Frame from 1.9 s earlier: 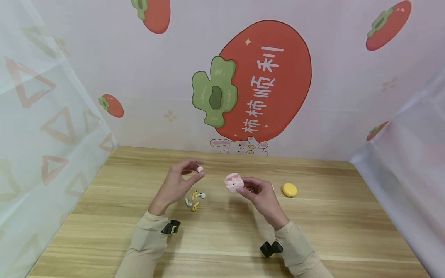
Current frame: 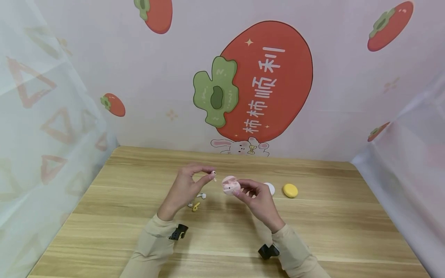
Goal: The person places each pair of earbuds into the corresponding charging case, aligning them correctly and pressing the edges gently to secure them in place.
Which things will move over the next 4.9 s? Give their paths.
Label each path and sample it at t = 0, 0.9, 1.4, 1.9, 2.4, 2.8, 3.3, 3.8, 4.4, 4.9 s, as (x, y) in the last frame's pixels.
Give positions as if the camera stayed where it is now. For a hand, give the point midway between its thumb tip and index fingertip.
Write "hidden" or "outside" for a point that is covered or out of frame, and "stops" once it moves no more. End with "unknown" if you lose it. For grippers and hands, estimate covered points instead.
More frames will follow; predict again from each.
pink earbud: (213, 175) (224, 178) (227, 179) (228, 180) (229, 182) (229, 184) (230, 185) (228, 182) hidden hidden
left hand: (215, 175) (224, 179) (227, 182) (228, 182) (229, 185) (230, 186) (231, 187) (227, 182) (219, 172) (221, 176)

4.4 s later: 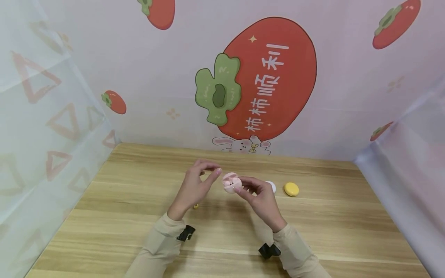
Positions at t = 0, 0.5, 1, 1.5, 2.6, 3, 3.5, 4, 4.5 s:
pink earbud case: (232, 183) (234, 183) (234, 184) (233, 185) (235, 185) (237, 185) (237, 185) (242, 181) (260, 181)
left hand: (221, 170) (224, 175) (225, 178) (227, 181) (230, 184) (231, 185) (230, 184) (226, 178) (224, 178)
right hand: (235, 185) (238, 185) (238, 186) (237, 187) (237, 186) (238, 186) (239, 185) (245, 182) (263, 182)

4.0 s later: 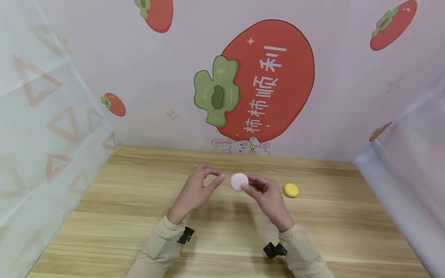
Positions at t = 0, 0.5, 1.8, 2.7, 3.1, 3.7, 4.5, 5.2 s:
pink earbud case: (239, 181) (258, 182) (312, 189) (317, 191) stops
left hand: (223, 179) (221, 179) (215, 179) (214, 179) (215, 181) (215, 181) (213, 181) (209, 181)
right hand: (242, 183) (260, 183) (317, 190) (323, 193) (322, 195) (322, 194) (319, 192) (292, 191)

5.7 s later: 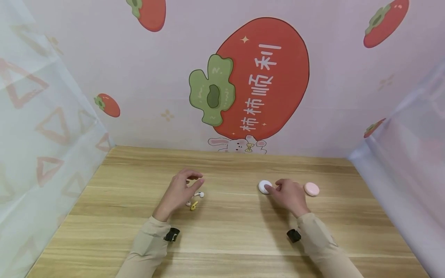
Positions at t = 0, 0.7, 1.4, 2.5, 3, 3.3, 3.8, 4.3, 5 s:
white earbud case: (264, 187) (263, 186) (262, 186) (253, 175) (245, 179) (243, 181) (240, 183) (237, 184) (235, 184)
left hand: (203, 179) (200, 178) (201, 178) (219, 173) (221, 178) (221, 177) (224, 175) (229, 178) (232, 183)
right hand: (272, 187) (267, 192) (266, 188) (254, 178) (246, 181) (243, 183) (242, 185) (239, 186) (237, 187)

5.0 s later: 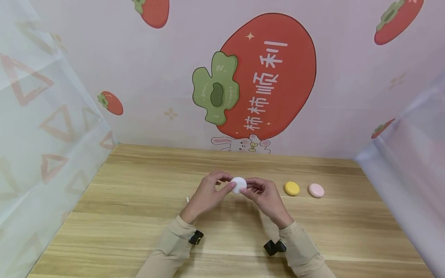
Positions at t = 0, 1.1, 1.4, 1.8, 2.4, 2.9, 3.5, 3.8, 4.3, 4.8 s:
left hand: (235, 183) (235, 183) (234, 182) (234, 181) (232, 180) (232, 180) (231, 179) (231, 179) (220, 170) (216, 170)

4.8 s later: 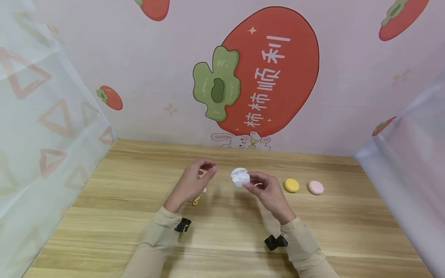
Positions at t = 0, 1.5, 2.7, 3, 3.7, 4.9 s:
white earbud: hidden (189, 197) (193, 192) (206, 186) (220, 170) (225, 172)
left hand: (216, 167) (190, 200) (197, 195) (207, 190) (222, 172) (225, 171)

